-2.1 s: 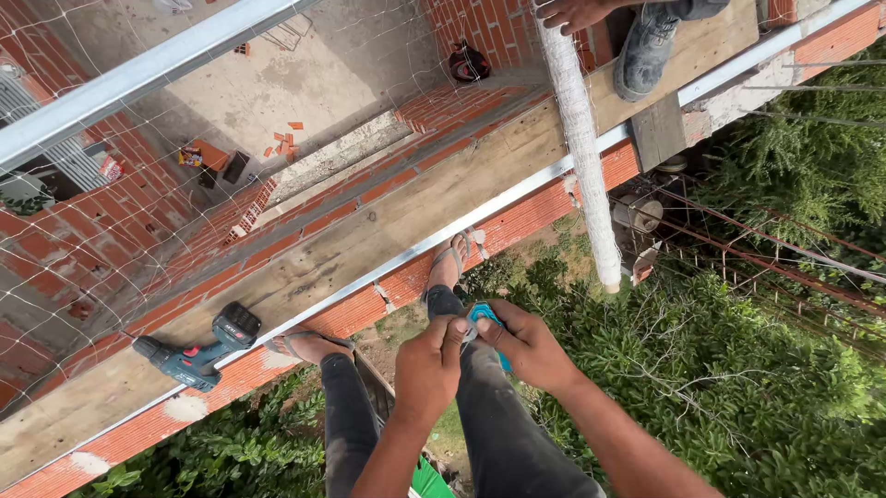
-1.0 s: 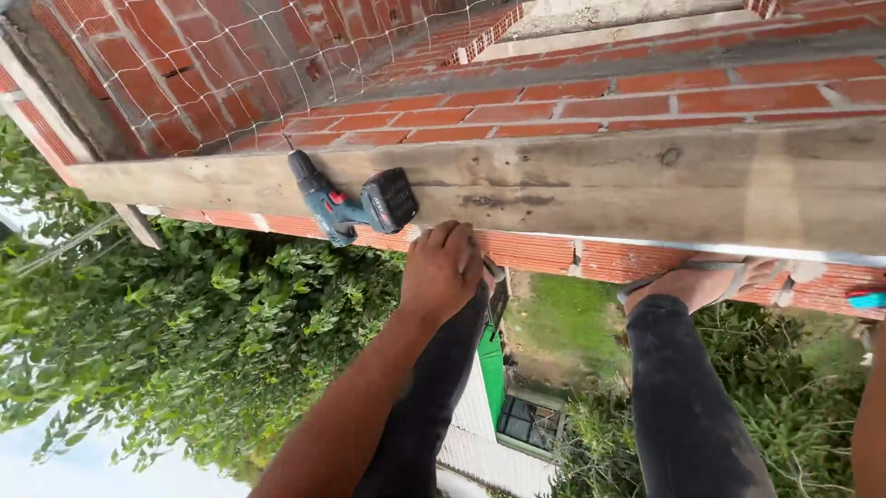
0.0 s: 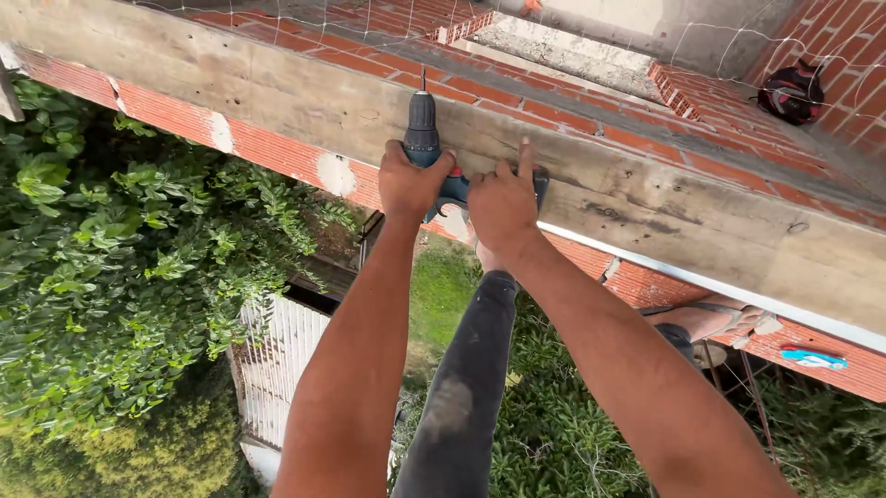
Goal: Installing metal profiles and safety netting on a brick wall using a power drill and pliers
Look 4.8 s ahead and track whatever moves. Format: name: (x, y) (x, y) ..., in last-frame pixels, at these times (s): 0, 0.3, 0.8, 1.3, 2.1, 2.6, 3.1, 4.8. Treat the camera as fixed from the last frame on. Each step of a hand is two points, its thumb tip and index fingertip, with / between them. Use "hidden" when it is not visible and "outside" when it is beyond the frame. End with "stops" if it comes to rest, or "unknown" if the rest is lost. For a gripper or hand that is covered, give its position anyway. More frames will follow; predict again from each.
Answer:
dark teal Bosch cordless drill: (440, 177) (587, 281) outside outside outside hidden hidden hidden
long wooden plank: (581, 183) (581, 183) (581, 183) (581, 183) (581, 183) (573, 173) (583, 154) (405, 186)
left hand: (453, 155)/(416, 156) (618, 295)/(571, 250) (680, 274)/(721, 187) (679, 265)/(739, 176) (673, 255)/(716, 166) (638, 200)/(619, 157) (475, 139)/(487, 153) (282, 184)/(378, 206)
right hand: (486, 200)/(489, 183) (578, 359)/(600, 339) (837, 428)/(823, 439) outside (884, 378)/(858, 378) (780, 206)/(817, 197) (793, 173)/(814, 160) unknown

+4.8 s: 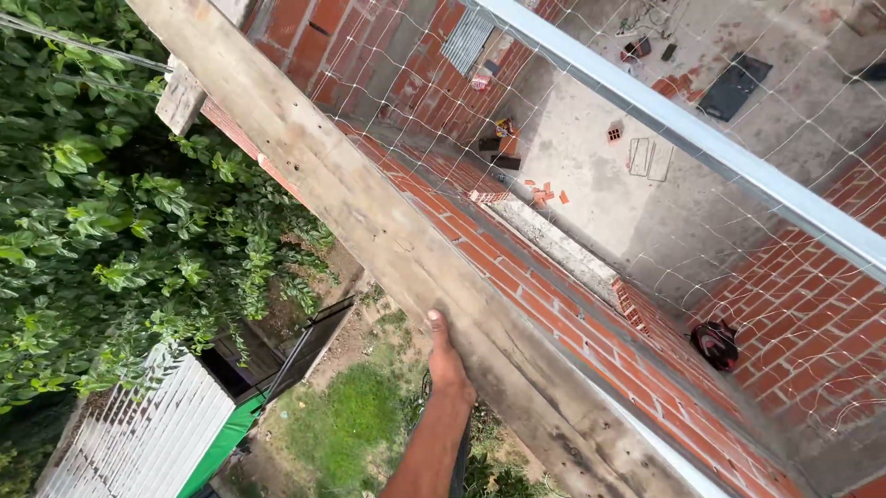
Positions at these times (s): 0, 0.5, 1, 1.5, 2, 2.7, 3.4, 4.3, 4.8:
long wooden plank: (464, 318) (472, 231) (474, 204) (454, 185) (479, 200) (377, 185) (261, 214) (253, 249) (276, 251)
left hand: (438, 300)/(460, 328) (387, 110)/(401, 165) (376, 216)/(427, 230) (502, 306)/(512, 306) (426, 154)/(437, 181) (458, 410)/(459, 416) (302, 285)/(250, 264) (282, 292)/(239, 261) unknown

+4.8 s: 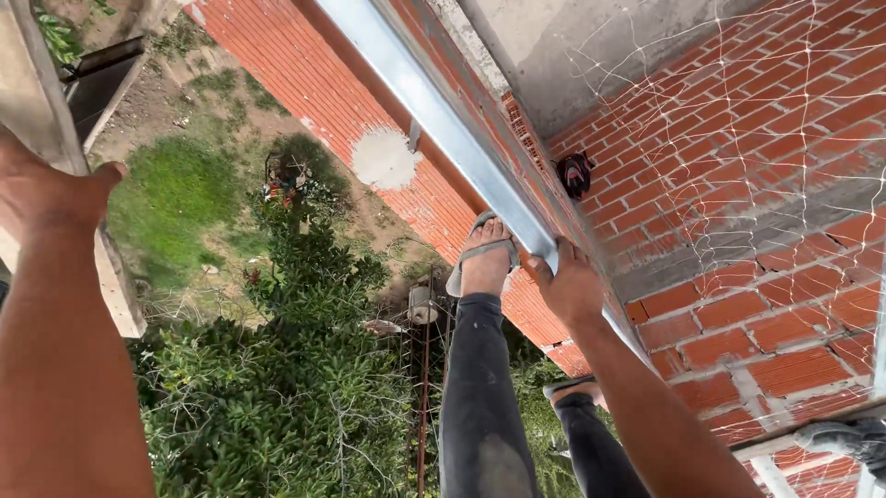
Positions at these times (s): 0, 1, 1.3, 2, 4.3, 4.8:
dark teal Bosch cordless drill: hidden hidden (694, 442) (694, 442) (625, 491) outside
long wooden plank: (30, 151) (149, 236) stops
white safety netting: (734, 180) (712, 218) (692, 235) (657, 223) (687, 282) (648, 232)
right hand: (533, 261)/(561, 236) (609, 224)/(612, 217) (585, 308)/(591, 289) (615, 313)/(612, 298) (641, 487)/(635, 491) outside

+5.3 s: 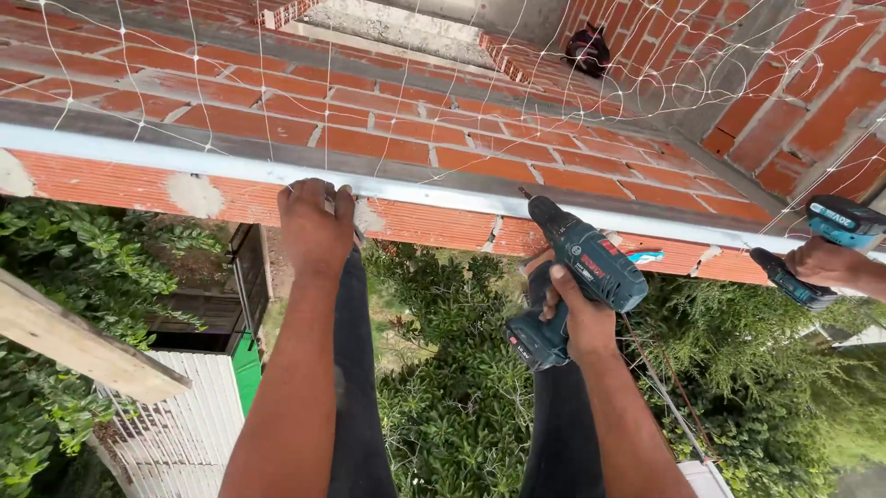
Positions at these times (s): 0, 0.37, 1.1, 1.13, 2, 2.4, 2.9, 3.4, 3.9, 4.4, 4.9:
dark teal Bosch cordless drill: (581, 270) (526, 282) (425, 234) (424, 233) (423, 234) (424, 232) (417, 234) (425, 244) (421, 228) (410, 230) (407, 225)
white safety netting: (429, 90) (432, 91) (432, 101) (432, 100) (431, 103) (434, 105) (434, 102) (438, 105) stops
left hand: (343, 189)/(330, 201) (337, 191)/(329, 199) (343, 184)/(331, 186) (343, 184)/(331, 185) (346, 184)/(336, 187) (346, 184)/(336, 186) stops
right hand: (557, 274)/(546, 287) (517, 280)/(510, 281) (438, 253)/(445, 257) (439, 255)/(444, 254) (441, 258)/(449, 251) (444, 257)/(450, 250) (448, 262)/(467, 240) (463, 270)/(473, 246) (460, 254)/(477, 243) (445, 265)/(465, 249) (444, 260)/(461, 253)

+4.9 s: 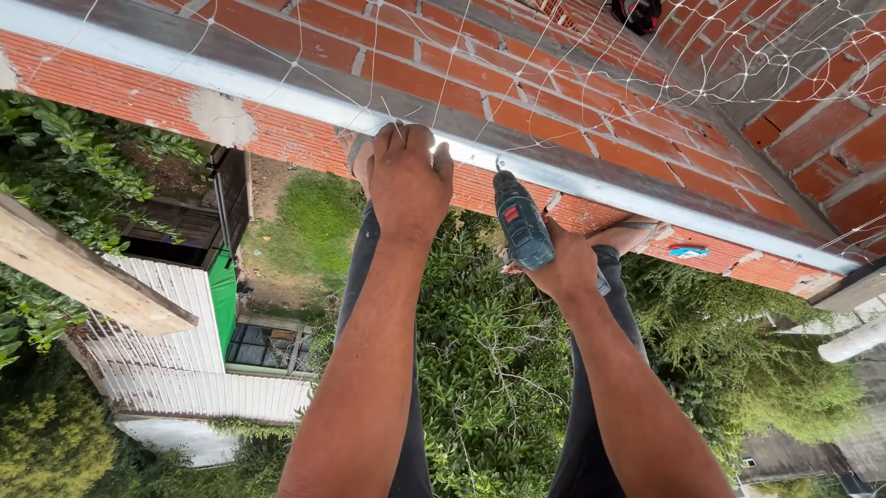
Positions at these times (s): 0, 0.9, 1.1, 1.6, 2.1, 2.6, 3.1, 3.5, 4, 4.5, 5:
dark teal Bosch cordless drill: (525, 227) (525, 236) (532, 228) (522, 233) (528, 233) (608, 311) (669, 297) (677, 283) (690, 273) stops
white safety netting: (540, 72) (544, 74) (552, 78) (558, 82) (563, 90) (601, 97) (639, 114) (644, 122) (638, 121) (639, 115) (634, 123)
left hand: (444, 153)/(431, 151) (442, 154)/(432, 153) (444, 153)/(432, 151) (444, 154)/(432, 153) (449, 152)/(436, 140) (415, 156)/(424, 133) (435, 145)/(440, 150) (472, 158)/(417, 158) (482, 170)/(485, 165) (483, 159)/(487, 158) (493, 172)/(497, 172)
right hand: (524, 253)/(541, 246) (526, 258)/(541, 244) (523, 251)/(535, 236) (511, 251)/(523, 241) (509, 243)/(517, 238) (573, 320)/(586, 309) (632, 316)/(627, 306) (641, 299)/(640, 283) (653, 285)/(648, 289) (651, 281)/(650, 273) (650, 278)/(648, 269)

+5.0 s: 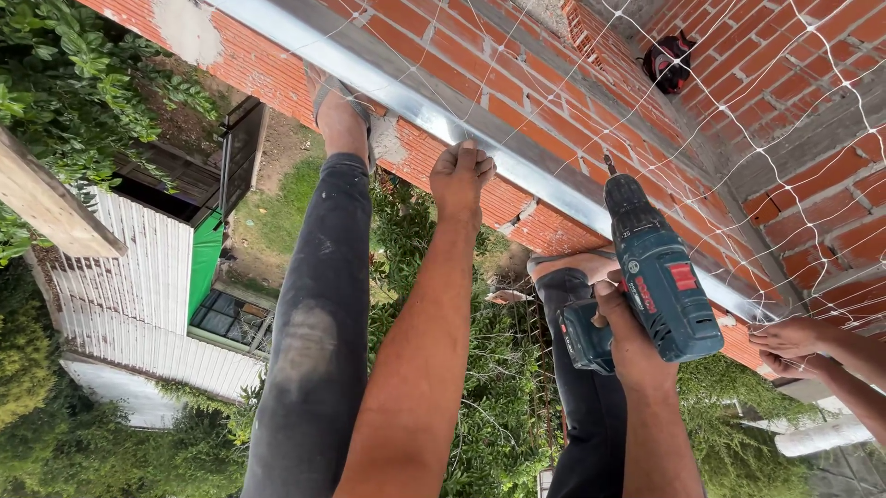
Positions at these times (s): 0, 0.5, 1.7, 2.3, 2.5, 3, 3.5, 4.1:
dark teal Bosch cordless drill: (652, 279) (655, 280) (547, 277) (509, 224) (509, 219) (505, 218) (490, 212) (494, 213)
white safety netting: (630, 118) (634, 113) (623, 102) (605, 84) (592, 82) (591, 72) (592, 69) (603, 71)
left hand: (466, 142)/(472, 144) (477, 154)/(485, 159) (496, 127)/(482, 149) (434, 76)/(425, 41) (424, 68)/(425, 54) (431, 76)/(425, 61) (434, 76)/(426, 65) (438, 79)/(432, 67)
right hand: (607, 286)/(608, 275) (605, 286)/(609, 274) (515, 284)/(513, 292) (480, 235)/(489, 229) (482, 231)/(489, 226) (482, 235)/(494, 241) (490, 242)/(507, 229) (493, 235)/(517, 223)

